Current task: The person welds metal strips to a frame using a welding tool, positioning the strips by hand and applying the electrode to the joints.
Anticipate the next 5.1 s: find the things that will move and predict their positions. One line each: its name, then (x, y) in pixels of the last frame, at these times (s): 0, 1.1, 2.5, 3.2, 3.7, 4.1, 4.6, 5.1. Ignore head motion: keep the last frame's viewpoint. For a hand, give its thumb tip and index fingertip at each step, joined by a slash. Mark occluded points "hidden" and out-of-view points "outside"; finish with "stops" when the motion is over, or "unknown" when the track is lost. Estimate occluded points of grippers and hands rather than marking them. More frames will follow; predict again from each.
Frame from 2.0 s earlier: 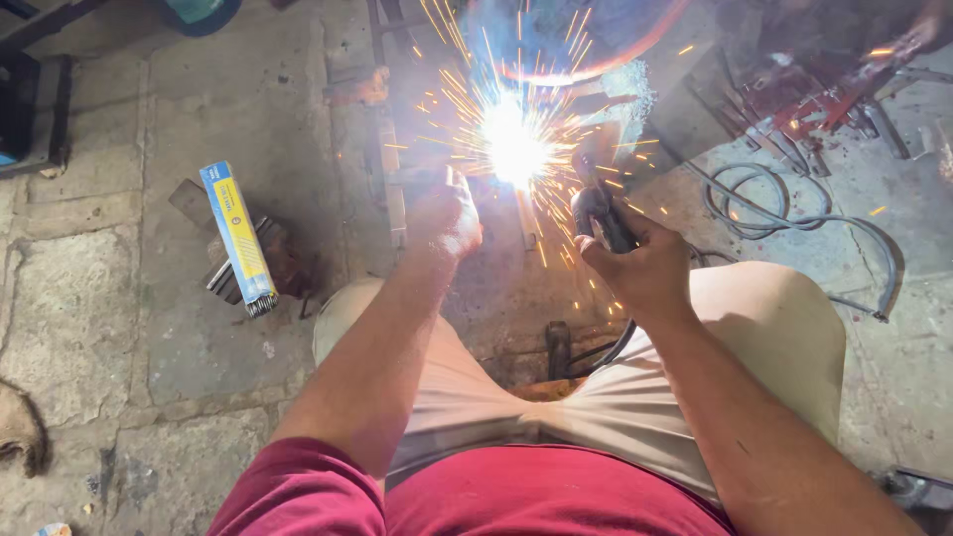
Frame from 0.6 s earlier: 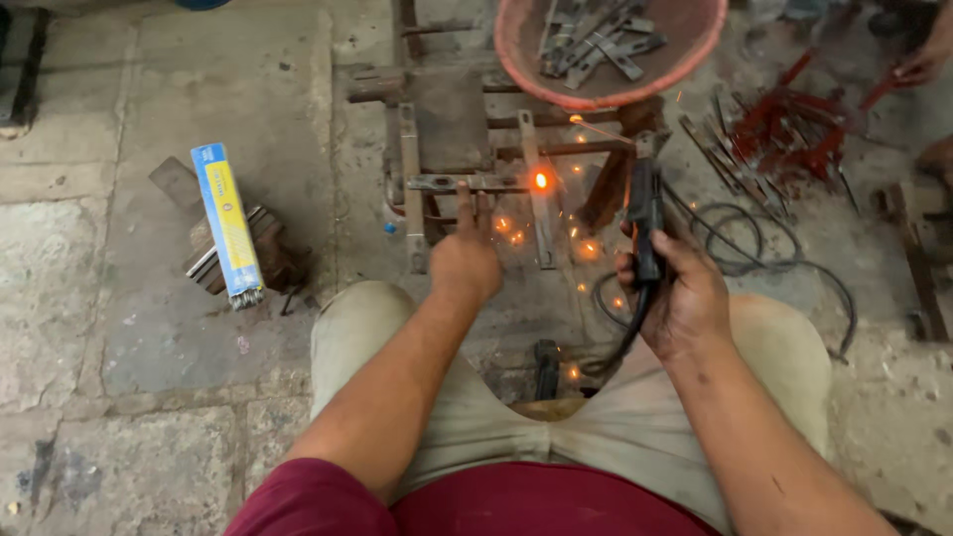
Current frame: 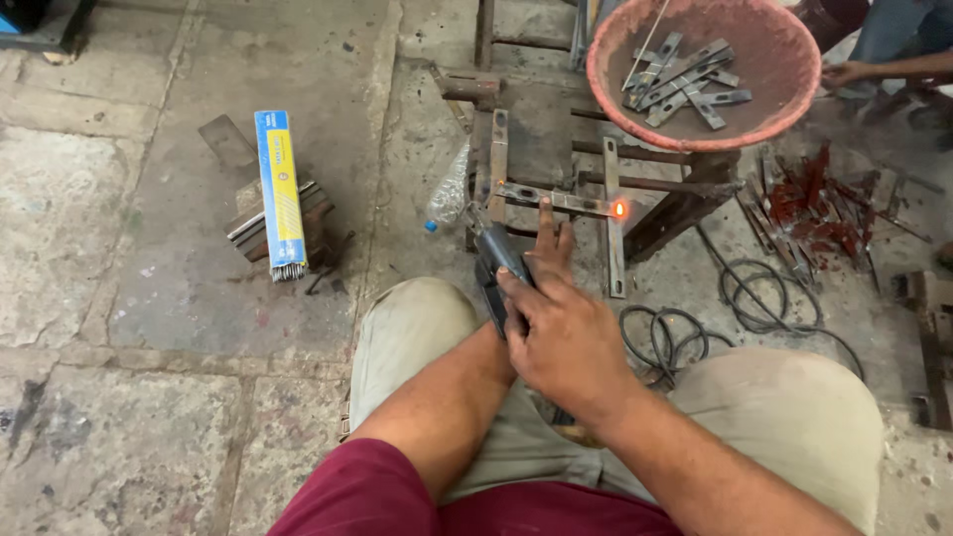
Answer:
black welding electrode holder: (502, 265) (483, 235) (485, 236) (578, 209) (731, 237) (736, 251) (731, 228) (646, 251)
H-shaped metal strip frame: (555, 199) (555, 199) (555, 199) (555, 199) (548, 207) (536, 215) (571, 212) (554, 162)
left hand: (550, 278)/(562, 244) (544, 271)/(551, 239) (520, 262)/(535, 239) (540, 220)/(561, 227) (613, 288)/(595, 270) (610, 294)/(586, 264) (560, 185)/(556, 180) (523, 173)/(530, 175)
right hand: (509, 318)/(501, 273) (497, 289)/(489, 246) (490, 266)/(493, 239) (572, 247)/(589, 204) (758, 248)/(719, 231) (771, 242)/(726, 247) (714, 249)/(711, 241) (617, 295)/(661, 239)

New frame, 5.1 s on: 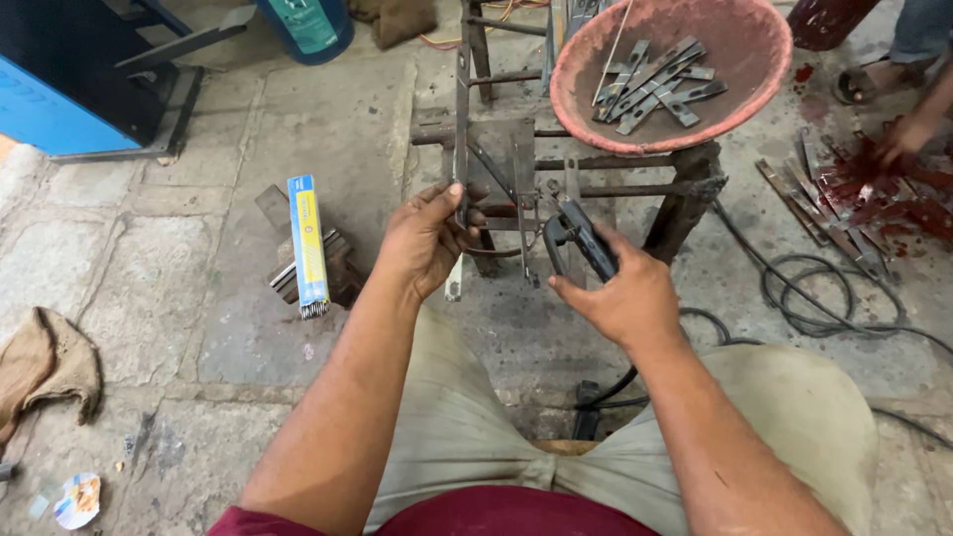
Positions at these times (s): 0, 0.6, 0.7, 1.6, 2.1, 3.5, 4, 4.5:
black welding electrode holder: (581, 240) (571, 242) (571, 243) (568, 239) (561, 235) (453, 244) stops
H-shaped metal strip frame: (493, 173) (494, 165) (493, 166) (493, 164) (488, 160) (463, 203) stops
left hand: (455, 188)/(464, 188) (465, 182)/(478, 178) (465, 183)/(477, 181) (463, 183)/(477, 182) (455, 177)/(469, 181) (426, 277)/(427, 277) (424, 275)/(420, 273) (423, 275)/(420, 272)
right hand: (556, 284)/(597, 226) (546, 287)/(581, 229) (545, 287)/(584, 229) (544, 290)/(576, 235) (541, 284)/(572, 227) (444, 288)/(472, 231) (441, 290)/(462, 239) (440, 293)/(476, 235)

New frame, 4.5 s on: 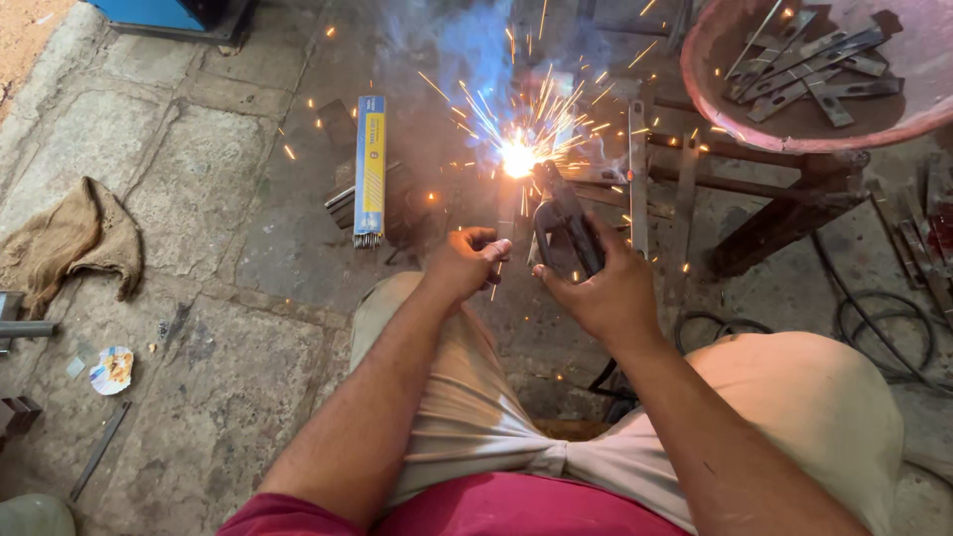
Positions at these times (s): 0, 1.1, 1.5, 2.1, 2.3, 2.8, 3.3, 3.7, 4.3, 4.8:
black welding electrode holder: (566, 223) (569, 230) (602, 220) outside outside outside outside outside outside hidden
H-shaped metal strip frame: (576, 173) (578, 174) (578, 173) (567, 160) (599, 159) (858, 283) outside outside outside outside
left hand: (507, 242)/(500, 237) (510, 242)/(505, 240) (509, 236)/(507, 247) (500, 216)/(502, 222) (525, 210)/(525, 216) (796, 301)/(782, 309) outside/(952, 350) outside outside (812, 361)/(798, 368)
right hand: (537, 271)/(589, 215) (541, 275)/(587, 216) (568, 247)/(627, 196) outside/(910, 371) outside outside outside outside outside outside

